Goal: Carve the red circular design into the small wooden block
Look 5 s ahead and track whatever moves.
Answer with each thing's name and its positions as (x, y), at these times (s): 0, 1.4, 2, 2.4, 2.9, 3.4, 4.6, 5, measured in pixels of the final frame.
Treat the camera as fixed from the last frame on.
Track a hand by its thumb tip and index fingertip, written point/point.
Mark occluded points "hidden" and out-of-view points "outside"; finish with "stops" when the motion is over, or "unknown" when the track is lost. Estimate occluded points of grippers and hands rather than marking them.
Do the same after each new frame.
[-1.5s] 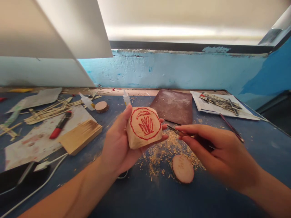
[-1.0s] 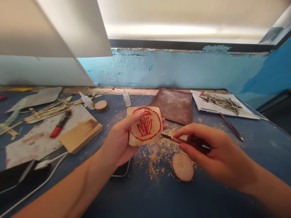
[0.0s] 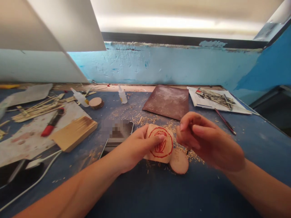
small wooden block with red circular design: (160, 144) (164, 143) (169, 141) (169, 141) (166, 141) (168, 142) (166, 140) (165, 141)
wood-handled carving knife: (191, 128) (181, 153) (188, 150) (188, 156) (183, 156) (178, 156) hidden (180, 150)
left hand: (171, 134)/(164, 134) (173, 141)/(163, 128) (172, 148)/(167, 129) (172, 147)/(166, 130) (172, 147)/(167, 129) (172, 148)/(166, 130) (171, 146)/(165, 128) (169, 140)/(161, 130)
right hand: (192, 124)/(188, 134) (209, 104)/(218, 141) (231, 105)/(218, 138) (222, 112)/(232, 165) (190, 126)/(203, 162) (199, 115)/(213, 153) (201, 119)/(203, 156) (196, 107)/(197, 129)

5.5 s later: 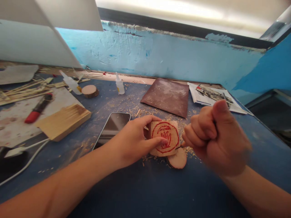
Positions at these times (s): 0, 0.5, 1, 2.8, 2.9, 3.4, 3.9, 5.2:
small wooden block with red circular design: (164, 138) (163, 139) (162, 136) (158, 137) stops
wood-handled carving knife: (181, 146) (178, 152) (187, 143) hidden hidden (181, 147) (181, 149) (179, 144)
left hand: (173, 141)/(165, 129) (170, 141)/(162, 131) (164, 140)/(163, 124) (173, 151)/(166, 128) (171, 153)/(165, 128) stops
right hand: (219, 91)/(214, 139) (179, 102)/(185, 130) (220, 90)/(224, 130) (178, 128)/(180, 156) (185, 118)/(186, 147) (203, 111)/(204, 144) (178, 111)/(190, 136) (191, 103)/(198, 136)

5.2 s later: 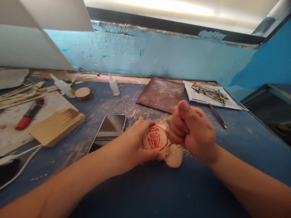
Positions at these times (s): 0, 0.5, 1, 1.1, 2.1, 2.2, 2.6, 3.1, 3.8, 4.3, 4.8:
wood-handled carving knife: (170, 144) (171, 146) (172, 148) (173, 149) (181, 137) (181, 137) (179, 139) (168, 153) (173, 151) stops
right hand: (180, 103)/(190, 135) (172, 117)/(181, 147) (163, 111)/(176, 134) (170, 110)/(183, 135) (197, 93)/(204, 122) (193, 96)/(201, 123) (193, 101)/(199, 128) (188, 131)/(196, 162) (189, 110)/(197, 140) (177, 126)/(188, 157) (176, 118)/(188, 144)

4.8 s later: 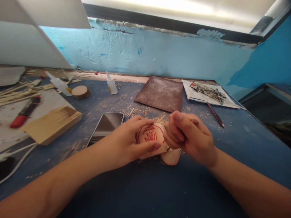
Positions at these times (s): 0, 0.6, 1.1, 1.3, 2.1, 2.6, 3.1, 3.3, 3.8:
small wooden block with red circular design: (151, 137) (154, 135) (159, 134) (158, 134) (159, 135) (159, 136) (159, 136) (157, 135) (159, 135)
wood-handled carving knife: (169, 149) (169, 147) (174, 144) (174, 144) (170, 144) (168, 145) hidden hidden hidden
left hand: (162, 144)/(158, 127) (162, 138)/(153, 122) (163, 141)/(159, 124) (163, 142)/(162, 128) (161, 143)/(161, 129) stops
right hand: (171, 114)/(183, 141) (175, 112)/(184, 138) (203, 89)/(209, 135) (182, 106)/(189, 143) (175, 108)/(187, 139) (182, 103)/(194, 141) (174, 113)/(187, 143) (174, 112)/(184, 143) (184, 98)/(195, 136)

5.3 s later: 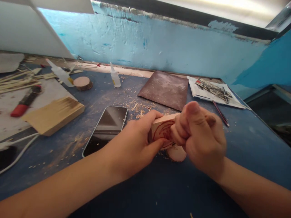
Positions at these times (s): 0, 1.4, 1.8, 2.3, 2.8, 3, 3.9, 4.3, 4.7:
small wooden block with red circular design: (163, 130) (161, 128) (159, 124) (160, 126) (159, 126) (160, 126) (158, 126) (160, 127) (160, 127)
wood-handled carving knife: hidden (178, 149) hidden hidden hidden (169, 138) stops
left hand: (165, 140)/(165, 129) (165, 135)/(162, 125) (165, 132)/(162, 119) (163, 134)/(162, 120) (161, 134)/(161, 121) (160, 133)/(161, 121) (160, 134)/(160, 123) stops
right hand: (188, 107)/(188, 137) (179, 108)/(194, 136) (192, 120)/(191, 149) (192, 121)/(188, 150) (194, 101)/(192, 135) (205, 88)/(200, 135) (184, 97)/(191, 133) (183, 100)/(189, 134) (186, 105)/(190, 138)

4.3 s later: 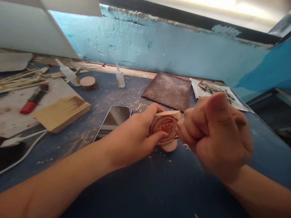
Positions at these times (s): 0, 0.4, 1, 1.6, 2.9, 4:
wood-handled carving knife: (177, 139) (177, 138) (177, 137) (179, 133) (175, 138) hidden
right hand: (192, 100)/(197, 133) (195, 104)/(197, 137) (222, 85)/(217, 135) (217, 83)/(210, 128) (195, 95)/(197, 129) (191, 103)/(194, 133)

